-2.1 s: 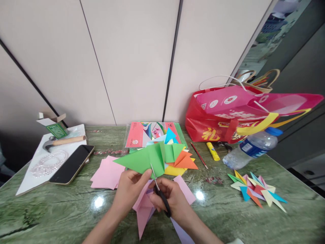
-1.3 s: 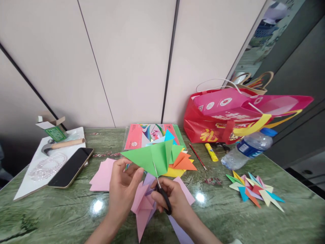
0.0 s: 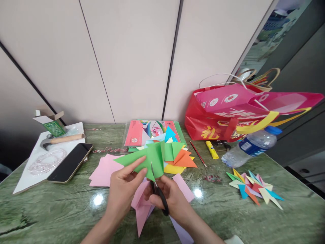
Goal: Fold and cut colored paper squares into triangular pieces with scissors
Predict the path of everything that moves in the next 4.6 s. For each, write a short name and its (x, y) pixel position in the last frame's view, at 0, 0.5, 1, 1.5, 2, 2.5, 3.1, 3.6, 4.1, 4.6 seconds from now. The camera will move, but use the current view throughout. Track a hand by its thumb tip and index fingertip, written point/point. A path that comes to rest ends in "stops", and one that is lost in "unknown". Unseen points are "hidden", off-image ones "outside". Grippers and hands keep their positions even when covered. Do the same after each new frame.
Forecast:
black-handled scissors: (158, 190) (158, 190) (159, 189) (160, 188) (160, 190) (161, 190) (160, 190) (161, 189) (158, 190) (157, 198)
green folded paper: (146, 160) (147, 160) (147, 160) (148, 162) (150, 163) (150, 163) (150, 162) (150, 162) (136, 158) (144, 162)
left hand: (147, 170)/(144, 158) (148, 172)/(144, 159) (148, 172)/(146, 160) (150, 174)/(148, 161) (152, 175)/(150, 162) (152, 174)/(149, 162) (152, 174)/(150, 162) (150, 175)/(149, 161) (140, 165)/(137, 153) (146, 175)/(145, 161)
right hand: (147, 203)/(149, 186) (147, 203)/(152, 190) (145, 198)/(154, 191) (146, 199)/(152, 184) (147, 199)/(152, 181) (146, 199)/(152, 183) (146, 197)/(153, 183) (147, 197)/(155, 180) (154, 203)/(150, 185) (156, 222)/(144, 171)

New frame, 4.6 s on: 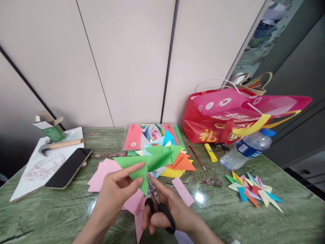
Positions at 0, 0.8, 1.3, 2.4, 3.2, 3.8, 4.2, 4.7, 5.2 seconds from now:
green folded paper: (143, 166) (145, 166) (147, 166) (144, 183) (145, 188) (144, 188) (144, 189) stops
left hand: (144, 178)/(144, 165) (147, 179)/(147, 163) (147, 180)/(148, 166) (135, 187)/(134, 192) (142, 193)/(143, 202) (143, 192)/(142, 200) (142, 192)/(143, 199) (142, 193)/(142, 199) (144, 195)/(145, 201)
right hand: (154, 226)/(143, 175) (151, 218)/(143, 181) (152, 216)/(146, 197) (145, 220)/(148, 209) (149, 226)/(144, 208) (149, 226)/(145, 210) (149, 227)/(142, 209) (146, 227)/(147, 210) (146, 224)/(148, 209)

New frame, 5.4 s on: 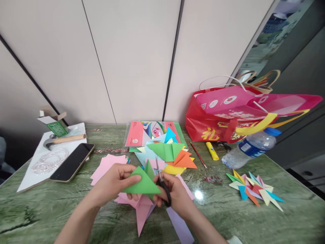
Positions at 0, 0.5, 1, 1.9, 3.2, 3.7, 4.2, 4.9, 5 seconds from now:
black-handled scissors: (161, 183) (176, 174) (179, 173) (162, 175) (178, 172) (177, 172) (176, 172) (162, 187) (162, 187)
green folded paper: (149, 169) (149, 169) (149, 169) (151, 184) (162, 159) (162, 160) (156, 161) (147, 158) (147, 158)
green paper triangle: (141, 184) (148, 176) (151, 174) (135, 184) (141, 194) stops
left hand: (143, 179)/(142, 186) (158, 185)/(156, 182) (158, 183)/(160, 174) (132, 186)/(129, 189) (157, 172)/(154, 177) (157, 178)/(161, 170) (151, 175)/(155, 163) (140, 174)/(146, 159) (141, 175)/(147, 160)
right hand: (152, 188)/(155, 185) (161, 179)/(168, 168) (164, 175)/(170, 166) (158, 185)/(159, 178) (164, 171)/(173, 160) (164, 171)/(172, 164) (163, 173)/(168, 166) (155, 196)/(150, 182) (155, 196)/(150, 183)

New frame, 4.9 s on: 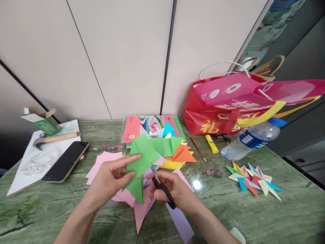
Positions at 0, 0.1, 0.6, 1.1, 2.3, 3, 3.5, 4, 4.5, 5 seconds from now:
green folded paper: (143, 156) (143, 157) (143, 158) (142, 159) (141, 158) (141, 159) (145, 162) (145, 162) (145, 162) (142, 169)
left hand: (136, 174)/(142, 157) (137, 174)/(143, 158) (137, 176)/(144, 159) (136, 176)/(143, 159) (134, 178)/(141, 158) (134, 177)/(142, 158) (140, 181)/(148, 163) (138, 181)/(147, 163) (139, 181)/(147, 162) (134, 160)/(134, 150)
right hand: (152, 197)/(147, 181) (152, 197)/(147, 182) (152, 201)/(147, 184) (153, 201)/(148, 184) (150, 198)/(148, 188) (148, 199)/(149, 188) (149, 199)/(149, 184) (149, 197)/(150, 185) (148, 197)/(151, 187) (148, 196)/(150, 189)

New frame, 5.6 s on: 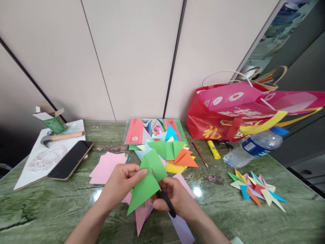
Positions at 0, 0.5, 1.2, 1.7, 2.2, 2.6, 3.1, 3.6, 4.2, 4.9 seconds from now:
green folded paper: (147, 180) (145, 181) (145, 182) (147, 185) (145, 189) (144, 189) (144, 191) (146, 190) (148, 197) (148, 200)
left hand: (149, 171)/(145, 183) (149, 171)/(145, 184) (148, 171)/(144, 185) (146, 169)/(140, 183) (147, 170)/(142, 184) (147, 171)/(142, 185) (147, 171)/(141, 185) (145, 166)/(139, 182) (150, 171)/(143, 187) (150, 173)/(140, 188)
right hand: (153, 216)/(153, 195) (151, 211)/(152, 195) (148, 206)/(157, 197) (148, 211)/(149, 191) (149, 213)/(147, 188) (148, 211)/(150, 191) (149, 209)/(154, 193) (148, 208)/(154, 193) (148, 203)/(149, 187) (148, 211)/(148, 189)

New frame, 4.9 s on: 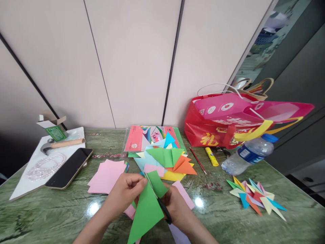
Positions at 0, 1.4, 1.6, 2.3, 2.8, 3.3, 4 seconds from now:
black-handled scissors: (160, 202) (169, 171) (171, 169) (170, 171) (167, 171) (169, 172) (168, 179)
green folded paper: (148, 208) (156, 233) stops
green paper strip: (157, 184) (196, 185) stops
green folded paper: (165, 157) (165, 157) (165, 157) (163, 158) (162, 158) (153, 156) (150, 164)
left hand: (150, 179)/(140, 195) (82, 162)/(75, 156) (85, 159)/(76, 157) (88, 153)/(85, 149) (150, 169)/(150, 161) (151, 170)/(148, 159) (144, 161)/(143, 166)
right hand: (148, 218)/(148, 196) (161, 170)/(166, 163) (164, 167)/(167, 162) (165, 168)/(166, 163) (160, 171)/(162, 164) (160, 172)/(162, 165) (157, 179)/(162, 174)

